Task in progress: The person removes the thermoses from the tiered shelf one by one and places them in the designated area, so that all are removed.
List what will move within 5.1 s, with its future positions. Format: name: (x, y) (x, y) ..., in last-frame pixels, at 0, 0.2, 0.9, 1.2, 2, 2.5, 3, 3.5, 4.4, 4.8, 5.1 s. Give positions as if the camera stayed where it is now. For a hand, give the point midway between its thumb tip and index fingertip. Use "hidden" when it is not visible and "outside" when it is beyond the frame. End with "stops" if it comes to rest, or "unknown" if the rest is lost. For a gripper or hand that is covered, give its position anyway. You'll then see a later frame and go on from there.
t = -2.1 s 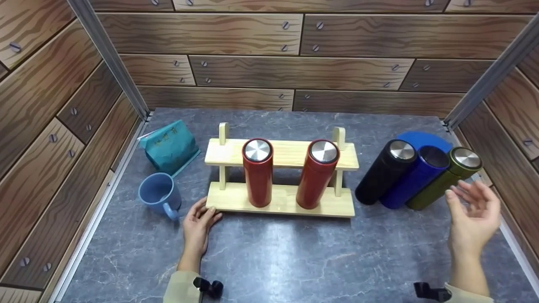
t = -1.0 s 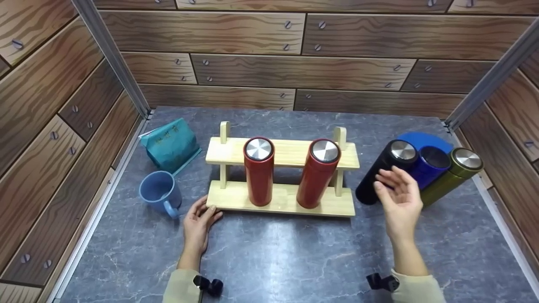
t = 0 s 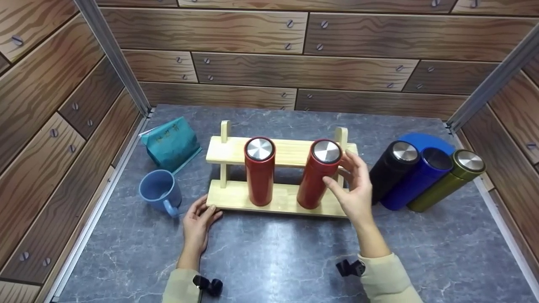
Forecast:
red thermos with silver lid: (318, 175) (318, 175) (322, 177) (338, 183) (384, 196) (402, 201) (392, 199) stops
right hand: (341, 169) (335, 168) (339, 170) (355, 174) (402, 192) (420, 198) (410, 195) (408, 194) (417, 203) (423, 211) (419, 217)

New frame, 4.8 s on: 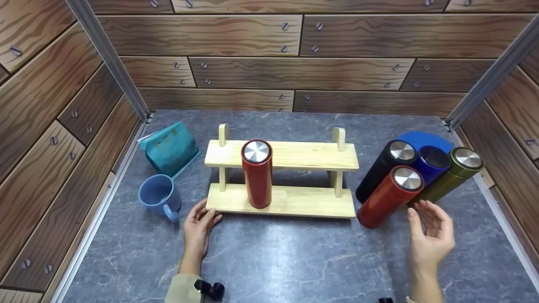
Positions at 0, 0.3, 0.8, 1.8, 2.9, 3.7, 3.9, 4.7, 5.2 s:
red thermos with silver lid: (258, 175) (258, 175) (258, 175) (258, 175) (258, 175) (258, 175) (259, 174) (263, 176) (277, 177)
right hand: (422, 210) (418, 215) (406, 218) (352, 201) (297, 179) (272, 165) (268, 164) (274, 168) (293, 170)

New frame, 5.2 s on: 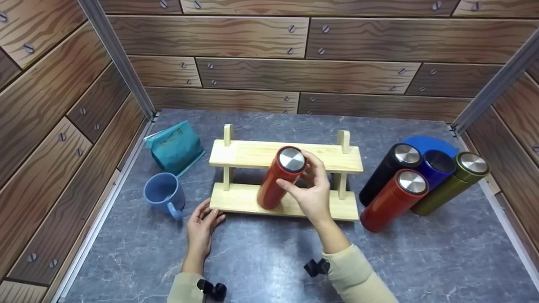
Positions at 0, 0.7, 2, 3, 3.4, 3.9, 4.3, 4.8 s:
red thermos with silver lid: (280, 178) (314, 193) (383, 222) (430, 226) (432, 217) (431, 212) stops
right hand: (298, 171) (329, 185) (408, 214) (457, 219) (458, 209) (456, 203) stops

